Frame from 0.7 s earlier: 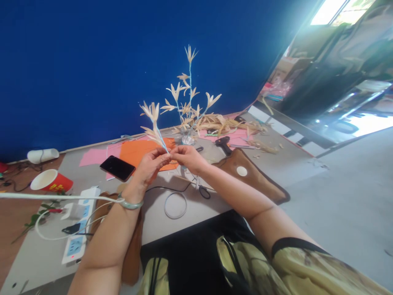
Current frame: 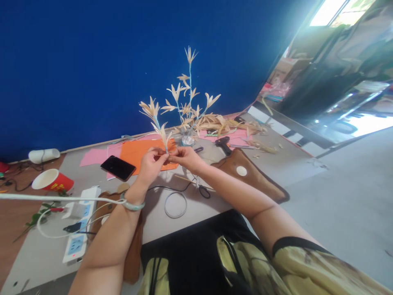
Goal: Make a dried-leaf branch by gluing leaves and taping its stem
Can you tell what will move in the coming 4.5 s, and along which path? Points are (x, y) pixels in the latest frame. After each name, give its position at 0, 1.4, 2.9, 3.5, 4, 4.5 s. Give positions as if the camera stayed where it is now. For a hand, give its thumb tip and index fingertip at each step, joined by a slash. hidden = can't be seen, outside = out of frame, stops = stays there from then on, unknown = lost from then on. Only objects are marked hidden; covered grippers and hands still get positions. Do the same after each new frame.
light blue tape strip: (184, 167) (187, 169) (182, 160) (182, 157) (180, 163) (180, 161)
right hand: (167, 159)/(169, 159) (168, 158)/(173, 158) (176, 158)/(179, 158) (197, 158)/(195, 153) (249, 137)/(250, 138) (242, 130)/(244, 132)

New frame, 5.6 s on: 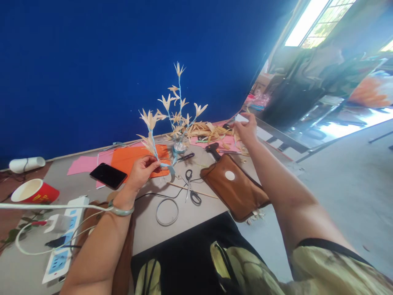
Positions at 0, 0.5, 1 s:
small dried leaf piece: (235, 125) (203, 151) (168, 156)
right hand: (236, 123)/(239, 115) (197, 150)/(197, 146) (165, 166)/(167, 168)

